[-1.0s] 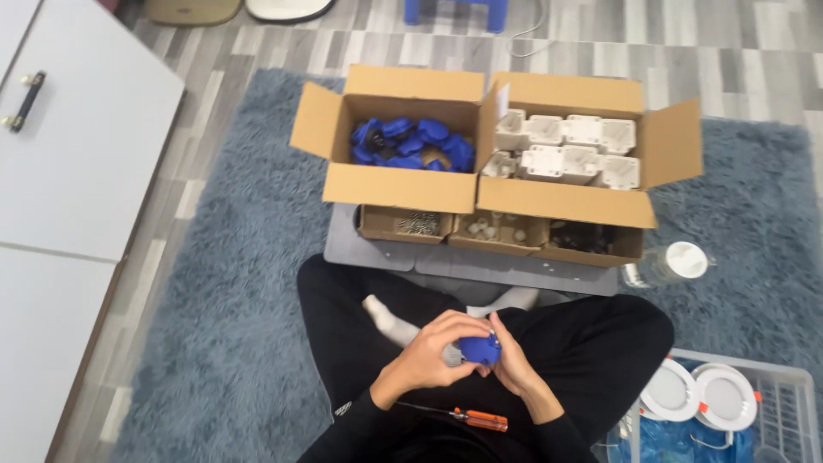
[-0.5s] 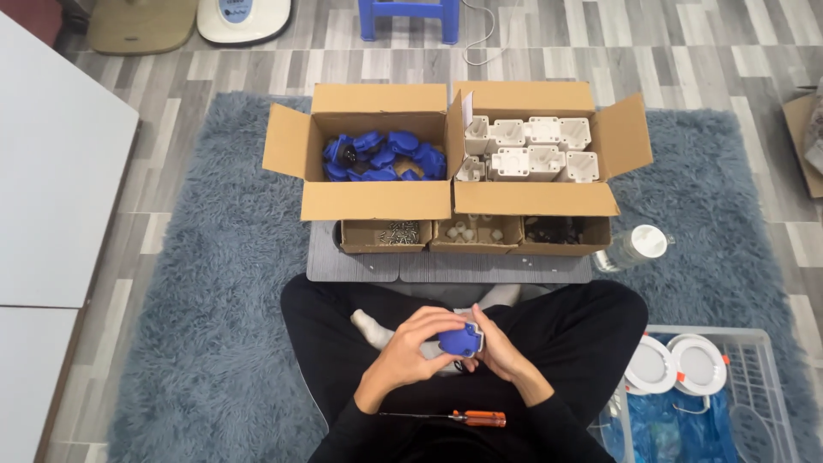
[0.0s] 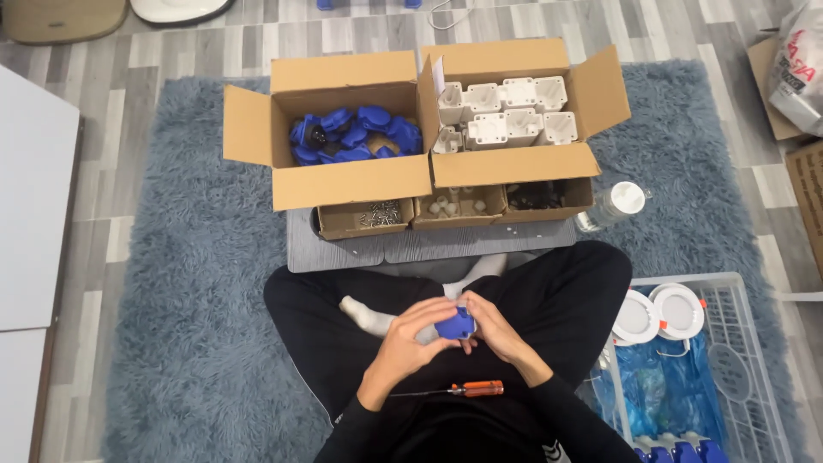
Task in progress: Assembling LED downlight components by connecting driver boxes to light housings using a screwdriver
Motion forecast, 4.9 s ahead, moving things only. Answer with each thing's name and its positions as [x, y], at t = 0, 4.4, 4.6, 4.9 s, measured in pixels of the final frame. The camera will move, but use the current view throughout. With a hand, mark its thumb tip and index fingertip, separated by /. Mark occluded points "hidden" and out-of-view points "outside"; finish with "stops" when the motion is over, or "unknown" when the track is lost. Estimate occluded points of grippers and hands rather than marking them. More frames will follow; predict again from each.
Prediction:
blue and white socket box: [453, 324] [423, 314] [418, 318] [420, 309]
left hand: [456, 345]/[457, 311] [432, 317]/[431, 290] [419, 318]/[428, 294] [406, 306]/[425, 291]

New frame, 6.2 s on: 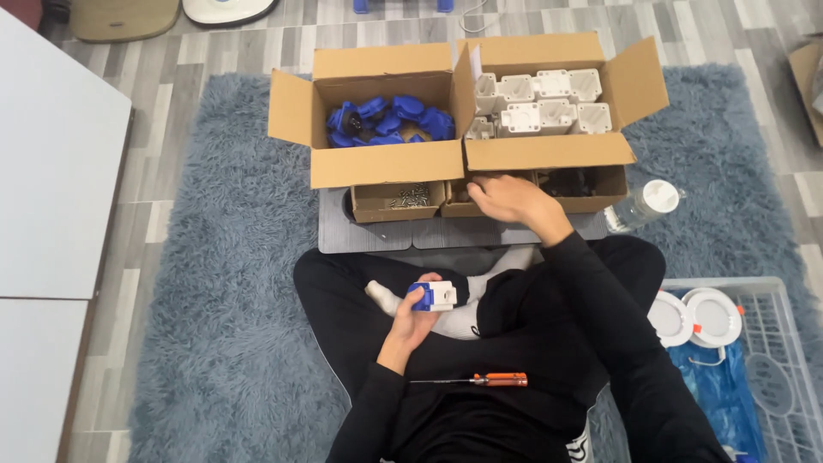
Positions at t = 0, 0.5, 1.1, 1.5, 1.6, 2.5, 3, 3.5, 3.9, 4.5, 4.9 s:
blue and white socket box: [433, 296] [427, 295] [431, 294] [435, 294] [437, 294] [440, 297] [453, 299] [453, 299] [445, 269] [450, 236] [450, 236]
small white cable gland: hidden hidden [504, 220] [458, 295] [457, 297] [461, 296] [461, 285] [462, 273] [462, 263] hidden hidden
left hand: [420, 285]/[437, 276] [412, 282]/[433, 273] [417, 284]/[437, 275] [426, 285]/[442, 276] [430, 285]/[444, 276] [448, 296]/[447, 281] [471, 315]/[454, 280] [467, 316]/[454, 283] [459, 288]/[445, 252] [471, 248]/[445, 224] [468, 249]/[443, 221]
right hand: [469, 187]/[480, 192] [456, 186]/[481, 193] [491, 226]/[495, 217] [458, 310]/[454, 293] [458, 308]/[455, 294] [463, 305]/[461, 296] [474, 292]/[468, 299] [471, 289]/[463, 300] [462, 313]/[460, 320] [469, 366]/[473, 367] [493, 392]/[486, 380]

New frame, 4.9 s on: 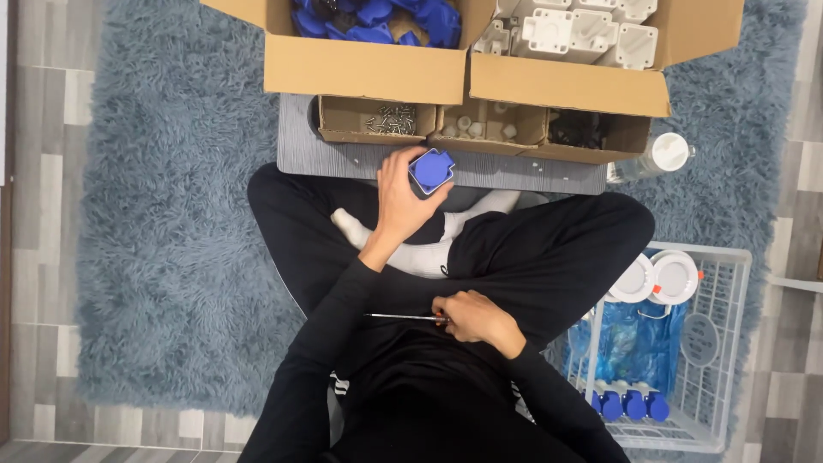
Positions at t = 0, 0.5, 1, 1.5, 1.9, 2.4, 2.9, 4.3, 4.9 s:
orange-handled screwdriver: [437, 319] [458, 290] [528, 199] [445, 144] [427, 121] [454, 132] [487, 147] [515, 179] [518, 192]
small metal screw: hidden hidden hidden hidden hidden hidden [367, 115] [392, 158] [409, 182]
left hand: [449, 186]/[425, 149] [438, 197]/[430, 162] [448, 195]/[431, 161] [423, 222]/[412, 196] [432, 233]/[431, 209] [430, 233]/[429, 213] [368, 128]/[354, 100] [391, 157]/[389, 156] [406, 176]/[408, 178]
right hand: [448, 332]/[442, 319] [466, 303]/[461, 293] [545, 224]/[595, 205] [451, 154]/[486, 142] [427, 122]/[450, 113] [456, 136]/[481, 129] [518, 147]/[542, 144] [557, 176]/[580, 167] [536, 194]/[574, 164]

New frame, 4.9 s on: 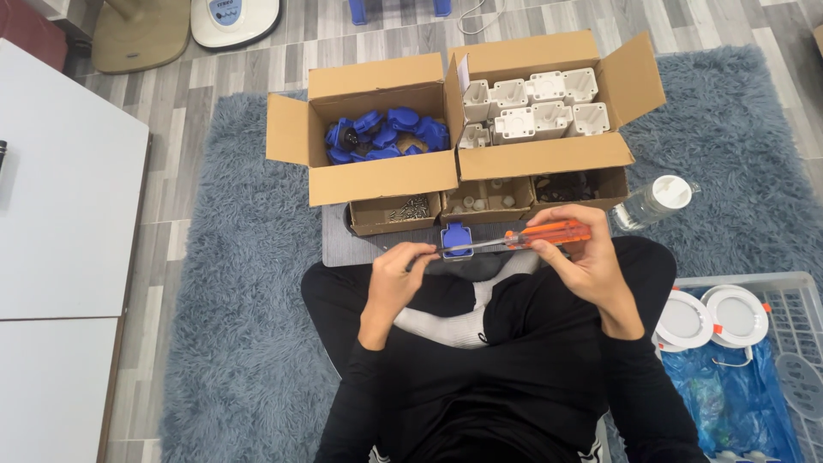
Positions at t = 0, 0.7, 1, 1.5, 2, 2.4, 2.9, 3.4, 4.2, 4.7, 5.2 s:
orange-handled screwdriver: [518, 239] [540, 216] [535, 199] [523, 187] [514, 190] [492, 191] [492, 191] [484, 195] stops
small metal screw: [436, 253] [476, 254] [479, 238] [479, 226] [477, 227] [470, 229] [471, 236] hidden hidden hidden hidden
left hand: [434, 252]/[435, 253] [477, 264]/[457, 228] stops
right hand: [538, 241]/[558, 211] [548, 210]/[588, 157] [540, 191]/[574, 139] [527, 182]/[549, 134] [515, 186]/[532, 140] [495, 190]/[489, 145] [466, 183]/[473, 148] [486, 201]/[465, 154] [484, 206]/[453, 158] [478, 204]/[448, 154] [464, 203]/[456, 165]

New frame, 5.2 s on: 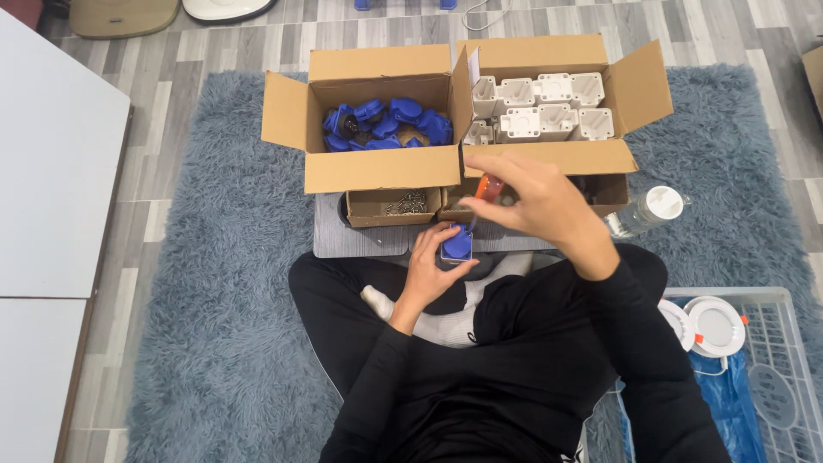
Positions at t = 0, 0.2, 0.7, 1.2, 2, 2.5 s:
right hand: [469, 200]/[465, 160] [456, 200]/[467, 156] [484, 209]/[459, 161] [481, 207]/[461, 154] [471, 204]/[463, 157] [473, 202]/[465, 166]

